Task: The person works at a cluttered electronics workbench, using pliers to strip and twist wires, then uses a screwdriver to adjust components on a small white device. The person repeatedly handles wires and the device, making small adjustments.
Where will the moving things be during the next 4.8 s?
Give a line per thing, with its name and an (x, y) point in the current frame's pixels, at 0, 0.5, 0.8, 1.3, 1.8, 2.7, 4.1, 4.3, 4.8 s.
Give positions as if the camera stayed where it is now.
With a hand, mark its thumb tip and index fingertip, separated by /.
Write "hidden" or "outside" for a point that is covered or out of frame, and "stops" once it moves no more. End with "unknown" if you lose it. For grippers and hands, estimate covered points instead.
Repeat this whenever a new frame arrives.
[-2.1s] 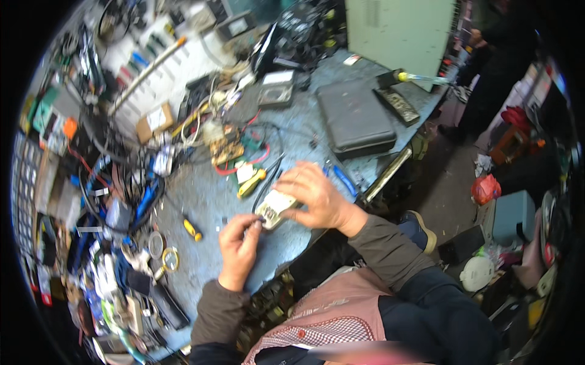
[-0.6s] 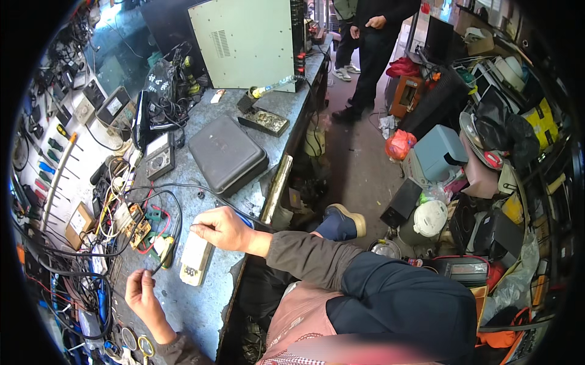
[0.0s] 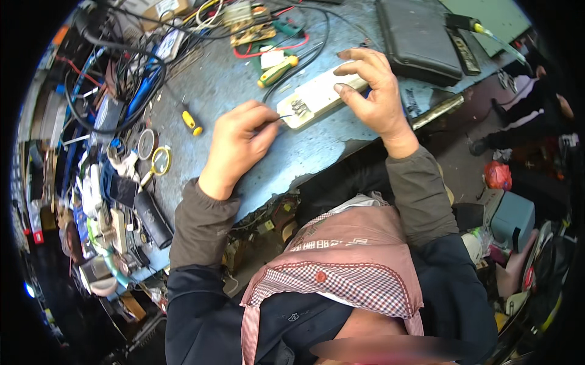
white power strip: (322, 95) (320, 94) (322, 93) (321, 92) (321, 92) (317, 83) (314, 98) stops
black power cable: (320, 50) (314, 54) (313, 54) (313, 54) (312, 55) (315, 42) (302, 61) (282, 71) (297, 76)
green and yellow screwdriver: (281, 69) (281, 69) (281, 69) (281, 69) (281, 69) (281, 69) (281, 69) (281, 69) (277, 50)
left hand: (274, 124)/(274, 118) (278, 123)/(277, 120) (284, 124)/(282, 120) (284, 124)/(285, 119) (282, 120)/(281, 112) (314, 122)/(292, 74) (203, 72)/(215, 65) (209, 71)/(221, 68) (276, 128)/(278, 114)
right hand: (340, 87)/(340, 71) (336, 91)/(334, 75) (336, 92)/(336, 75) (335, 92)/(334, 75) (333, 97)/(331, 73) (329, 99)/(321, 52) (333, 88)/(326, 74) (303, 51)/(293, 46) (294, 50)/(285, 42)

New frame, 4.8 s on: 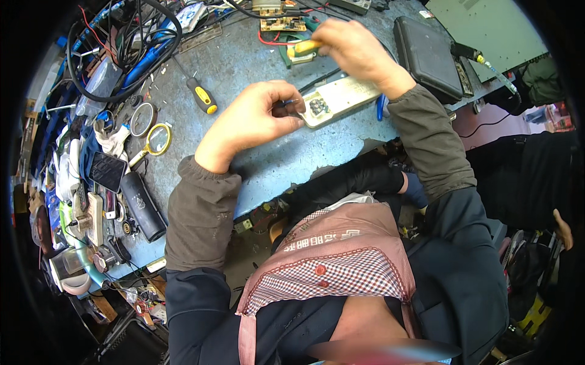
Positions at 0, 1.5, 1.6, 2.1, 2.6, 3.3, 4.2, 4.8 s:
black power cable: (329, 74) (321, 67) (323, 67) (323, 67) (320, 68) (318, 68) (344, 62) (363, 41)
green and yellow screwdriver: (308, 46) (346, 76) (349, 71) (353, 72) (359, 69) (339, 65) (405, 52) (382, 68)
left hand: (299, 121)/(303, 108) (313, 130)/(306, 96) (312, 129)/(307, 94) (313, 129)/(306, 94) (314, 131)/(305, 98) (315, 130)/(305, 98) (292, 101)/(294, 61) (295, 76)/(300, 79)
right hand: (322, 49)/(315, 40) (333, 95)/(346, 33) (334, 94)/(347, 30) (332, 95)/(349, 19) (343, 87)/(368, 20) (330, 80)/(324, 14) (389, 48)/(405, 39) (320, 73)/(317, 61)

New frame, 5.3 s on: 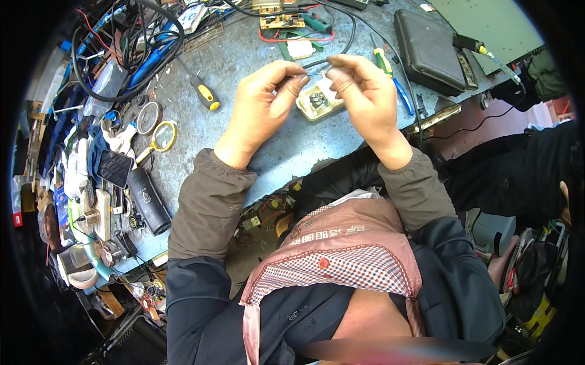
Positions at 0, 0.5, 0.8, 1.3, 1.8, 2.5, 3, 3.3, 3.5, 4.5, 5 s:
white power strip: (331, 93) (331, 93) (331, 93) (342, 89) (346, 82) (336, 84) (380, 84) stops
black power cable: (347, 47) (346, 51) (350, 52) (331, 47) (330, 46) (316, 45) (328, 46) (334, 52) (339, 47) (358, 42) (356, 42)
blue-handled pliers: (402, 93) (402, 93) (402, 93) (402, 93) (402, 93) (402, 93) (402, 93) (392, 86) (395, 84) (355, 86) (355, 86)
left hand: (303, 81)/(302, 75) (304, 82)/(303, 75) (304, 92)/(308, 86) (302, 104)/(301, 96) (296, 103)/(294, 92) (295, 99)/(292, 95) (296, 87)/(294, 80) (308, 93)/(303, 90) (295, 80)/(305, 71) (331, 56)/(336, 60) (335, 63)/(335, 64)
right hand: (330, 72)/(326, 66) (329, 78)/(326, 72) (333, 91)/(334, 87) (333, 109)/(332, 74) (319, 95)/(320, 88) (326, 95)/(324, 75) (387, 77)/(392, 66) (376, 105)/(398, 90) (393, 94)/(399, 94) (345, 104)/(336, 67) (344, 102)/(335, 72)

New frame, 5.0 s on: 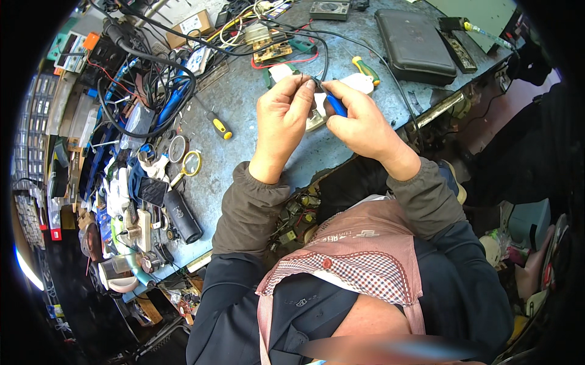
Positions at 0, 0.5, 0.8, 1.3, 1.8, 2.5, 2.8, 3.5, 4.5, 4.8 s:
blue-handled pliers: (333, 100) (337, 101) (335, 102) (335, 107) (334, 107) (333, 94) (329, 101) (333, 109) (375, 51) (376, 74)
left hand: (311, 85)/(314, 85) (313, 91)/(316, 88) (310, 88)/(315, 87) (331, 112)/(302, 111) (327, 103)/(303, 106) (287, 82)/(302, 96) (296, 87)/(308, 105) (314, 99)/(321, 112) (305, 79)/(300, 85) (294, 75)/(307, 80)
right hand: (328, 117)/(318, 91) (339, 123)/(320, 108) (337, 120)/(320, 95) (336, 132)/(316, 117) (325, 122)/(316, 96) (331, 114)/(315, 89) (336, 118)/(316, 95) (338, 121)/(322, 100) (369, 57)/(384, 32) (368, 80)/(382, 57)

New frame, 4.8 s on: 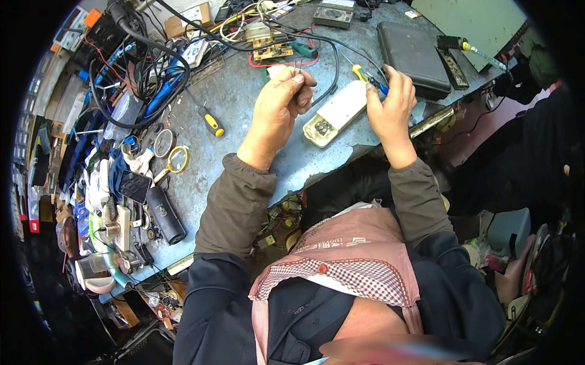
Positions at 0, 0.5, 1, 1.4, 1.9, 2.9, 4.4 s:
black power cable: (336, 73) (336, 59) (339, 66) (340, 65) (340, 63) (341, 65) (341, 69)
blue-handled pliers: (378, 84) (394, 99) stops
left hand: (297, 76)/(310, 82) (314, 94)/(323, 108) (318, 93)/(318, 91) (315, 92)/(317, 92) (316, 92)/(318, 90) (321, 94)/(320, 93) (327, 96)/(328, 97)
right hand: (365, 89)/(381, 68) (334, 92)/(330, 76) (333, 92)/(340, 91) (331, 95)/(333, 88) (328, 94)/(332, 82) (336, 92)/(337, 85) (359, 92)/(358, 73)

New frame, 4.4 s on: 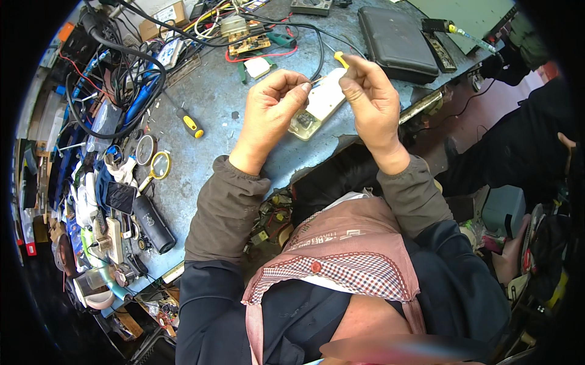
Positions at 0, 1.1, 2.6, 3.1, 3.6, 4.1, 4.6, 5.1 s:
left hand: (308, 86)/(310, 86) (319, 104)/(322, 98) (321, 104)/(320, 99) (322, 103)/(321, 98) (325, 107)/(324, 104) (321, 102)/(319, 98) (320, 99)/(317, 96) (317, 93)/(313, 87)
right hand: (342, 79)/(341, 60) (334, 108)/(336, 100) (330, 101)/(334, 97) (338, 102)/(336, 93) (335, 100)/(337, 94) (336, 93)/(324, 90) (333, 91)/(323, 85) (330, 83)/(317, 80)

